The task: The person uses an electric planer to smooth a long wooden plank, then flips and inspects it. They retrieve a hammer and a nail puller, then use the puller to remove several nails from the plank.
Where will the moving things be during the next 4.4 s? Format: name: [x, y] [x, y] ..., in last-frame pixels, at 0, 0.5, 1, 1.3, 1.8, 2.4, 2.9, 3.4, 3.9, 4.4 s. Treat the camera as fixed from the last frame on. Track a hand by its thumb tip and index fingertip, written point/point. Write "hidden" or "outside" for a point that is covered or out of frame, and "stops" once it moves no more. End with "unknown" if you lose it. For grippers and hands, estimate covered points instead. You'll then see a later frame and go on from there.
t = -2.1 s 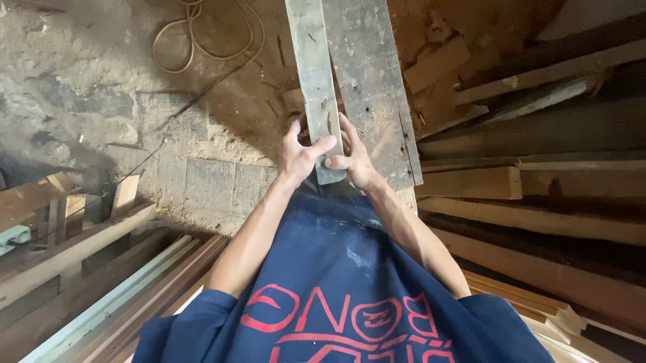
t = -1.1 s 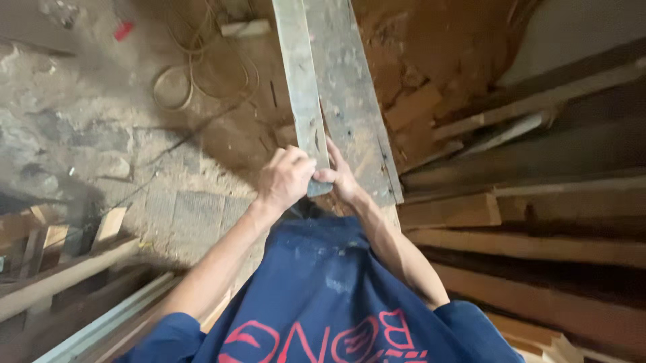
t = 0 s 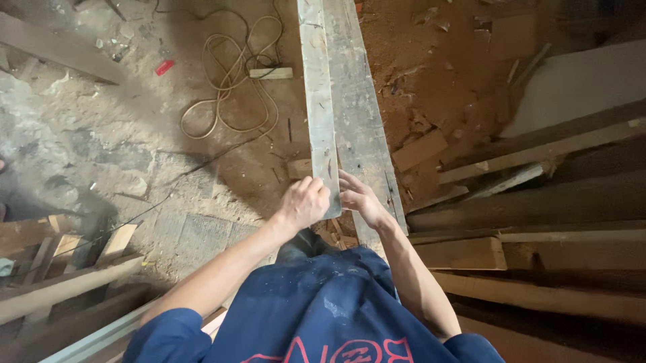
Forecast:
long pale wooden plank: [318, 96] [316, 85] [320, 127] [322, 134] [321, 125] [312, 70] [337, 51] [331, 54] outside [349, 76]
left hand: [324, 196]/[319, 197] [325, 191]/[322, 187] [327, 193]/[312, 183] [327, 193]/[317, 187] [329, 155]/[308, 144] [339, 169]/[307, 153] [358, 179]/[342, 160] [267, 215]/[260, 213] [231, 275]/[225, 278] [220, 174]/[214, 171]
right hand: [344, 196]/[338, 172] [343, 199]/[339, 180] [343, 196]/[339, 187] [341, 196]/[339, 187] [331, 193]/[338, 173] [320, 197]/[327, 171] [346, 199]/[377, 156] [352, 196]/[380, 156] [352, 192]/[387, 154] [351, 179]/[379, 156]

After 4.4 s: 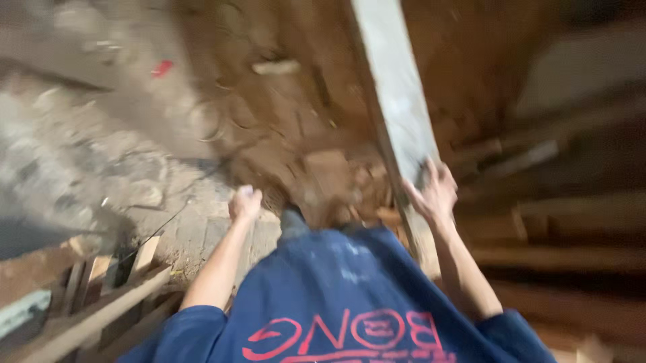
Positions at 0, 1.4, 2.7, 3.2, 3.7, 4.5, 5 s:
long pale wooden plank: [394, 86] [373, 99] [370, 43] [332, 80] [338, 117] [345, 53] [352, 14]
left hand: [260, 190]/[251, 187] [395, 194]/[386, 188] [330, 188]/[325, 183] [345, 183]/[344, 176] [362, 203]/[354, 194] [362, 193]/[358, 193] [262, 228]/[258, 226]
right hand: [403, 187]/[427, 161] [430, 177]/[439, 166] [390, 191]/[423, 145] [355, 190]/[351, 159] [383, 184]/[377, 174] [386, 185]/[380, 178] [306, 195]/[302, 188]

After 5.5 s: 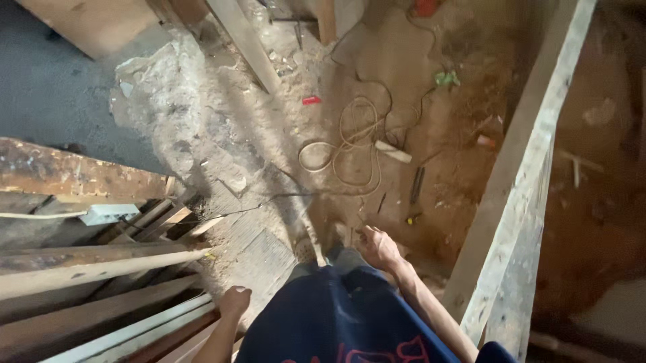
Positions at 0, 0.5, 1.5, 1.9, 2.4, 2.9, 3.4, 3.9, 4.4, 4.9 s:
hatchet-style hammer with dark wooden handle: hidden hidden hidden [57, 156] [57, 156] [57, 156] [52, 155] outside [24, 72] [190, 40]
left hand: [253, 288]/[246, 287] [260, 225]/[257, 224] [183, 152]/[190, 161] [81, 105]/[92, 110] [100, 134]/[115, 136] [102, 133]/[110, 127] [155, 153]/[166, 149] [27, 128]/[40, 129] [20, 87]/[35, 102] [216, 33]/[224, 38]
right hand: [360, 243]/[359, 232] [358, 178]/[360, 171] [237, 68]/[241, 67] [96, 65]/[106, 66] [70, 122]/[75, 123] [68, 137]/[57, 135] [69, 154]/[61, 148] outside/[16, 58] [26, 53]/[29, 63] [176, 19]/[182, 37]

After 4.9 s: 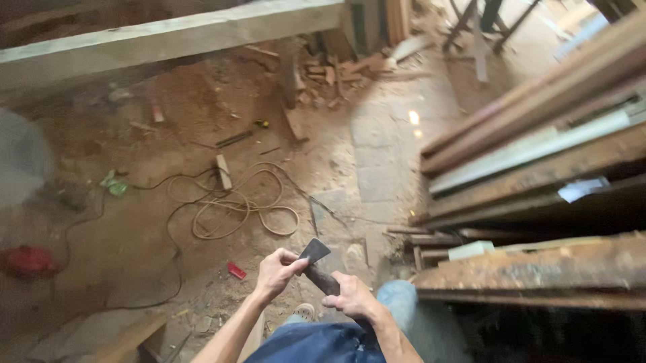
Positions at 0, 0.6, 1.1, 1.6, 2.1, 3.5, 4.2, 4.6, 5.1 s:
long pale wooden plank: [161, 45] [161, 45] [161, 45] [161, 45] [239, 86] [261, 76] [256, 73] [271, 77] [272, 63]
hatchet-style hammer with dark wooden handle: [328, 282] [372, 176] [389, 100] [369, 15] [361, 2] outside outside outside outside
left hand: [304, 262]/[298, 262] [308, 179]/[311, 189] [329, 108]/[327, 113] [319, 23]/[308, 5] [299, 16]/[303, 7] [328, 14]/[327, 20] [329, 9]/[328, 15] [327, 11]/[329, 17] [324, 5]/[310, 38]
right hand: [326, 302]/[332, 291] [364, 178]/[366, 175] [377, 98]/[381, 98] outside/[364, 6] outside outside outside outside [337, 18]/outside

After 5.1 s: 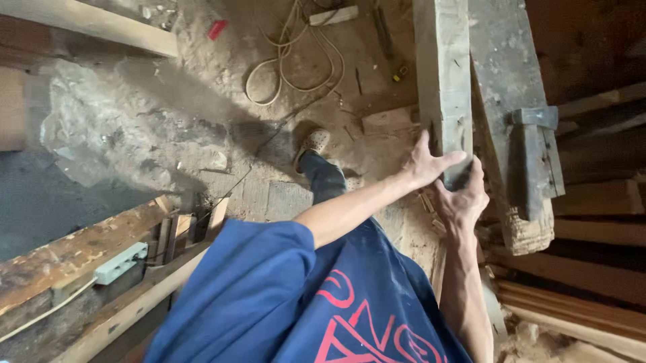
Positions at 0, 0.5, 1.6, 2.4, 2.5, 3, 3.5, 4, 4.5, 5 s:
long pale wooden plank: [444, 76] [447, 87] [470, 54] [470, 54] [470, 54] [470, 54] [470, 54] [470, 54] [459, 98] [470, 98]
long-handled metal nail-pulling pincers: [383, 32] [383, 32] [383, 32] [383, 32] [383, 32] [363, 55] [331, 60] [502, 90] [588, 160] [595, 166]
left hand: [463, 156]/[423, 127] [475, 157]/[451, 143] [359, 94]/[356, 101] [319, 70]/[319, 74] [314, 77]/[313, 80] [310, 84]/[308, 88] [316, 22]/[323, 31] [491, 71]/[501, 49] [525, 99]/[452, 75] [522, 97]/[455, 74]
right hand: [437, 177]/[477, 156] [448, 177]/[488, 152] [414, 137]/[424, 126] [358, 38]/[363, 41] [359, 30]/[364, 34] [354, 40]/[356, 47] [333, 27]/[338, 27] [523, 66]/[528, 53] [623, 152]/outside [645, 165]/[635, 149]

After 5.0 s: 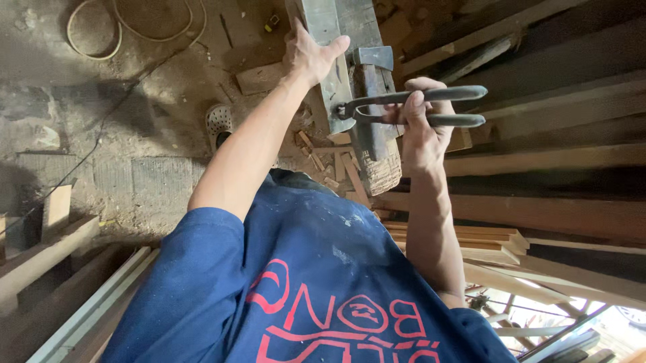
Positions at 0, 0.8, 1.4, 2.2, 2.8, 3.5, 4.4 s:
long pale wooden plank: [325, 50] [320, 36] [321, 42] [306, 1] outside [305, 17] [306, 4]
long-handled metal nail-pulling pincers: [406, 108] [383, 94] [379, 76] [383, 33] [374, 24] [390, 58] [365, 26]
left hand: [350, 43]/[291, 17] [353, 43]/[292, 19] [348, 47]/[293, 22] [342, 21]/outside [345, 11]/outside [333, 8]/outside [335, 4]/outside
right hand: [415, 97]/[410, 82] [384, 104]/[374, 65] [365, 58]/[370, 54] outside/[383, 11] outside [412, 37]/[407, 8] outside

